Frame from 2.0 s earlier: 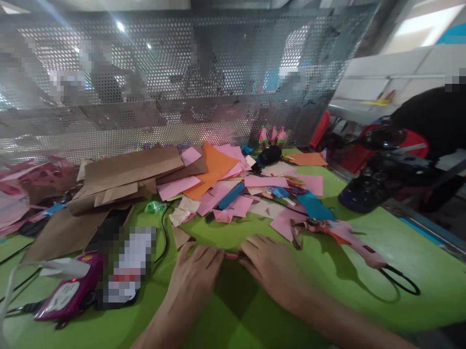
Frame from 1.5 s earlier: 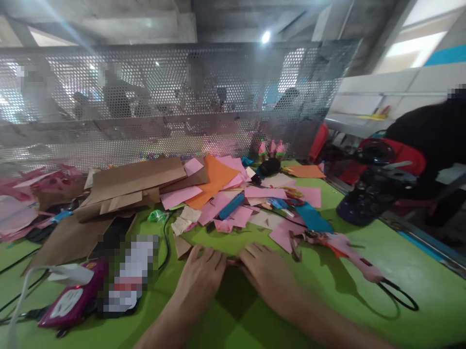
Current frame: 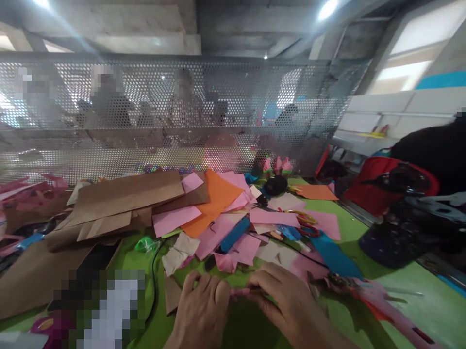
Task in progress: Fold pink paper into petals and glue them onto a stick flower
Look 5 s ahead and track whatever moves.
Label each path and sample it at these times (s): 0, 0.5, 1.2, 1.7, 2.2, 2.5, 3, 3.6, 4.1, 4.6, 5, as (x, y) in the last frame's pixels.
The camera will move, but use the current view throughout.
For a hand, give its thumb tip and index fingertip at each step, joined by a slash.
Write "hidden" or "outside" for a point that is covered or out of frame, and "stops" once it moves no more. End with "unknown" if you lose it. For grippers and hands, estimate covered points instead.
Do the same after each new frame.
curled pink paper petals: (240, 292) (239, 294) (238, 298) (234, 290) (225, 279) (235, 291) (240, 295) (244, 290) (250, 277) (259, 284) (247, 302)
pink paper petal: (226, 262) (226, 262) (226, 262) (226, 262) (226, 262) (226, 262) (226, 262) (226, 262) (226, 262) (230, 276) (234, 294)
wooden pencil: hidden hidden hidden (253, 289) (215, 250) stops
left hand: (222, 287)/(227, 299) (223, 289)/(227, 301) (226, 290)/(227, 303) (222, 284)/(222, 295) (218, 282)/(219, 281) (229, 295)/(233, 288) (234, 305)/(232, 279) (210, 265)/(214, 267) (209, 257)/(213, 259) (220, 268)/(226, 266) (230, 295)/(240, 284)
right hand: (248, 290)/(249, 295) (246, 293)/(255, 305) (246, 294)/(260, 310) (257, 284)/(246, 277) (266, 260)/(259, 247) (248, 282)/(258, 302) (257, 279)/(269, 298) (266, 268)/(271, 285) (271, 259)/(273, 267) (281, 264)/(283, 274) (261, 292)/(261, 300)

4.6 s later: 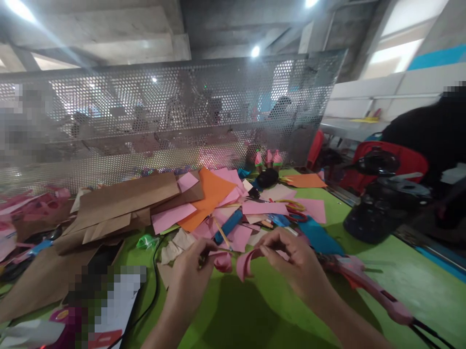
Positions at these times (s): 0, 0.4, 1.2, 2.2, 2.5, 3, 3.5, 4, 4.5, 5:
curled pink paper petals: (245, 264) (236, 281) (241, 280) (247, 275) (249, 276) (251, 279) (249, 276) (251, 275) (250, 276) (251, 282)
pink paper petal: (222, 261) (227, 276) hidden hidden hidden hidden hidden hidden hidden hidden
left hand: (212, 255)/(218, 253) (223, 278)/(231, 267) (243, 284)/(252, 276) (235, 266)/(236, 260) (235, 266)/(240, 259) (231, 271)/(236, 267) (229, 265)/(232, 265) (231, 269)/(241, 264) (229, 267)/(238, 270) (233, 273)/(242, 275)
right hand: (264, 245)/(266, 253) (249, 272)/(249, 278) (242, 271)/(245, 275) (244, 262)/(245, 262) (248, 267)/(243, 257) (246, 267)/(245, 259) (240, 259)/(247, 267) (243, 256)/(254, 266) (242, 259)/(253, 267) (240, 262)/(251, 271)

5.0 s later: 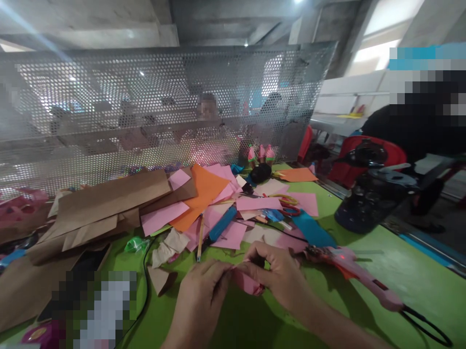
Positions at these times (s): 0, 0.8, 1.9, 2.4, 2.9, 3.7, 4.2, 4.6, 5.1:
curled pink paper petals: (248, 281) (245, 270) (248, 263) (247, 264) (246, 263) (246, 276) (240, 273) (243, 289) (238, 287)
pink paper petal: hidden hidden hidden hidden hidden hidden hidden (200, 244) (225, 267)
left hand: (229, 272)/(238, 274) (222, 261)/(222, 272) (220, 259)/(221, 263) (220, 261)/(220, 264) (218, 261)/(220, 263) (224, 266)/(224, 286) (218, 259)/(219, 270) (190, 243)/(192, 243) (215, 258)/(216, 265)
right hand: (236, 262)/(247, 270) (245, 253)/(245, 258) (246, 249)/(248, 255) (245, 249)/(247, 255) (243, 248)/(245, 255) (240, 259)/(244, 265) (238, 259)/(238, 263) (237, 266)/(233, 266) (233, 263)/(237, 277)

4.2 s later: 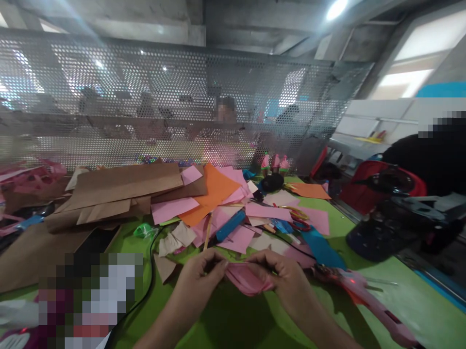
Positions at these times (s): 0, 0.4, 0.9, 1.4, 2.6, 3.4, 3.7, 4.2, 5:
curled pink paper petals: (248, 278) (248, 294) (244, 289) stops
pink paper petal: hidden (211, 242) (235, 269) (224, 264) (214, 270) (219, 272) (220, 271) (215, 274) (217, 279)
pink hot glue gun: (354, 284) (354, 284) (354, 284) (354, 284) (378, 288) (355, 279) (345, 274) (271, 249) (265, 252)
left hand: (227, 259)/(227, 271) (202, 239)/(202, 240) (227, 258)/(226, 265) (218, 258)/(216, 254) (216, 256)/(216, 245) (222, 260)/(213, 247) (220, 259)/(213, 251) (216, 263)/(205, 251) (221, 258)/(207, 254)
right hand: (247, 263)/(246, 267) (244, 270)/(240, 270) (243, 266)/(245, 281) (379, 311)/(381, 312) (352, 308)/(355, 305) unknown

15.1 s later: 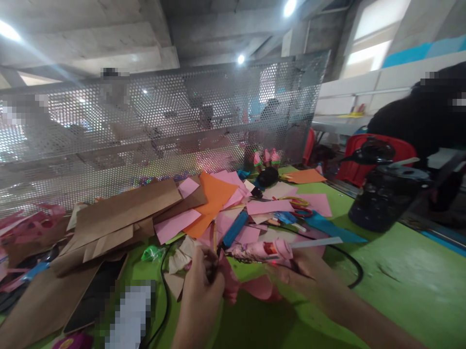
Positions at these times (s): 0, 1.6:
pink paper petal: (229, 279) (207, 259)
left hand: (224, 269)/(217, 262) (205, 250)/(190, 250)

